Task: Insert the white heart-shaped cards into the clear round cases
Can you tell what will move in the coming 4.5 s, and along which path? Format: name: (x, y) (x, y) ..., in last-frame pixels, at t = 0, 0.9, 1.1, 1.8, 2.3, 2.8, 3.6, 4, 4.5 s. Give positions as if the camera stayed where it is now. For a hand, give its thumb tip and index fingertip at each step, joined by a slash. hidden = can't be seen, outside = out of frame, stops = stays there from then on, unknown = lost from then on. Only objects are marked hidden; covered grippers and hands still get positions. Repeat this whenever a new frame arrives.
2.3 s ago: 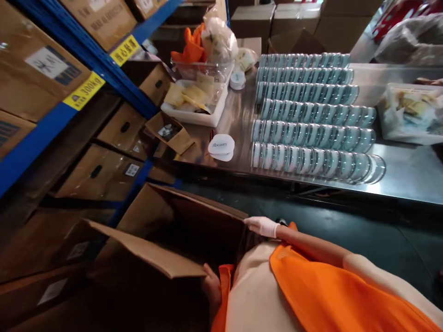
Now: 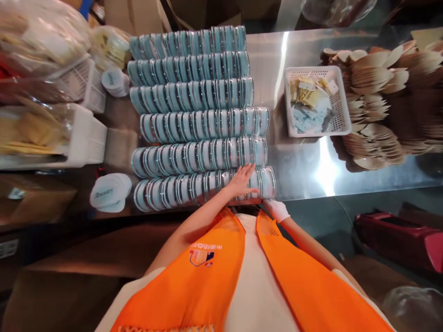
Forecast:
left hand: (257, 192)/(253, 168) (245, 193)/(246, 173) (240, 179)/(244, 173) unknown
right hand: (266, 204)/(264, 203) (252, 200)/(253, 201) (252, 203)/(251, 202) (246, 189)/(243, 172) (228, 175)/(228, 175) (224, 193)/(226, 192) (225, 192)/(219, 175) (225, 192)/(220, 176) (205, 178)/(203, 175)

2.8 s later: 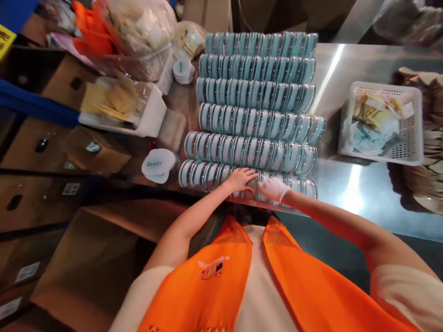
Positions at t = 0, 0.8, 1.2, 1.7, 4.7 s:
left hand: (252, 190)/(258, 174) (261, 175)/(261, 171) unknown
right hand: (261, 195)/(262, 194) (260, 194)/(259, 175) (261, 194)/(259, 176) (247, 175)/(244, 172) (205, 194)/(209, 196)

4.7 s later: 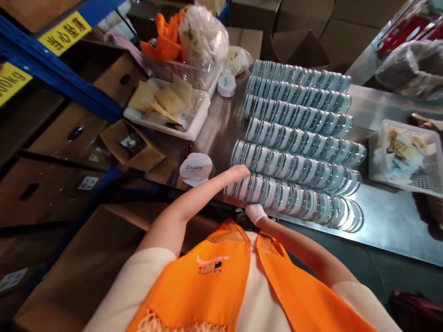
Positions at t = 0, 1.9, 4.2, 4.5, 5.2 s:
stack of white heart-shaped cards: (196, 167) (196, 167) (201, 164) (201, 164) (259, 219)
left hand: (245, 178)/(249, 179) (228, 181)/(228, 175) (202, 168)/(188, 152) (203, 165)/(193, 156) (263, 212)/(259, 202)

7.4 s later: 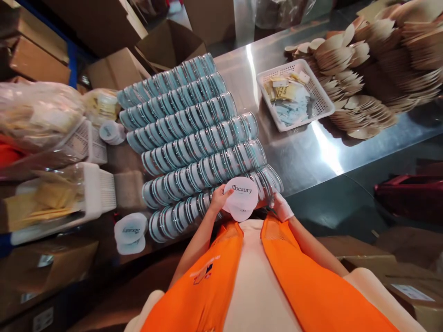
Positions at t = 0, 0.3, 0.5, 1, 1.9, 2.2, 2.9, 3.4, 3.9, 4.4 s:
stack of white heart-shaped cards: (241, 197) (240, 197) (242, 204) (244, 208) (225, 197) (225, 197) (225, 198) (224, 212) (218, 210) (211, 199)
white heart-shaped card: hidden hidden (249, 195) (251, 195) (263, 186) (261, 187) (261, 187) hidden hidden hidden
white heart-shaped card: hidden hidden hidden hidden hidden hidden hidden (234, 197) (240, 191) (252, 197)
left hand: (234, 189)/(232, 189) (233, 189)/(231, 190) (238, 192)/(237, 192) (241, 199)/(239, 194) (217, 193)/(215, 192) (217, 193)/(215, 193) (218, 193)/(216, 193) (220, 202)/(220, 198) (211, 204)/(214, 198) (201, 196)/(202, 192)
right hand: (275, 190)/(267, 191) (274, 193)/(272, 194) (263, 193)/(258, 190) (264, 190)/(260, 189) (269, 190)/(271, 194) (267, 191)/(268, 195) (260, 195)/(258, 201) (246, 193)/(243, 193) (253, 192)/(253, 192) (259, 198)/(260, 200)

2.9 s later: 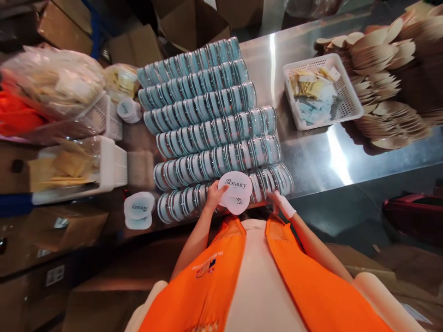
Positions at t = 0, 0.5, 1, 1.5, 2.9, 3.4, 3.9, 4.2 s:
stack of white heart-shaped cards: (235, 191) (232, 204) (227, 201) (221, 190) (221, 191) (217, 202) (208, 194) (208, 194)
white heart-shaped card: hidden (244, 191) (251, 186) (263, 193) (254, 188) hidden hidden hidden
white heart-shaped card: hidden hidden hidden hidden hidden (232, 187) (246, 192) (245, 188)
left hand: (228, 185)/(225, 185) (230, 194)/(229, 191) (220, 195)/(223, 189) (211, 185)/(212, 181) (212, 186)/(214, 183) (213, 198)/(215, 191) (199, 186)/(200, 186) (198, 186)/(200, 186)
right hand: (270, 193)/(266, 199) (257, 189)/(253, 188) (264, 189)/(264, 189) (271, 196)/(271, 198) (256, 191)/(252, 203) (245, 188)/(243, 187) (253, 202)/(255, 206) (247, 195)/(246, 198)

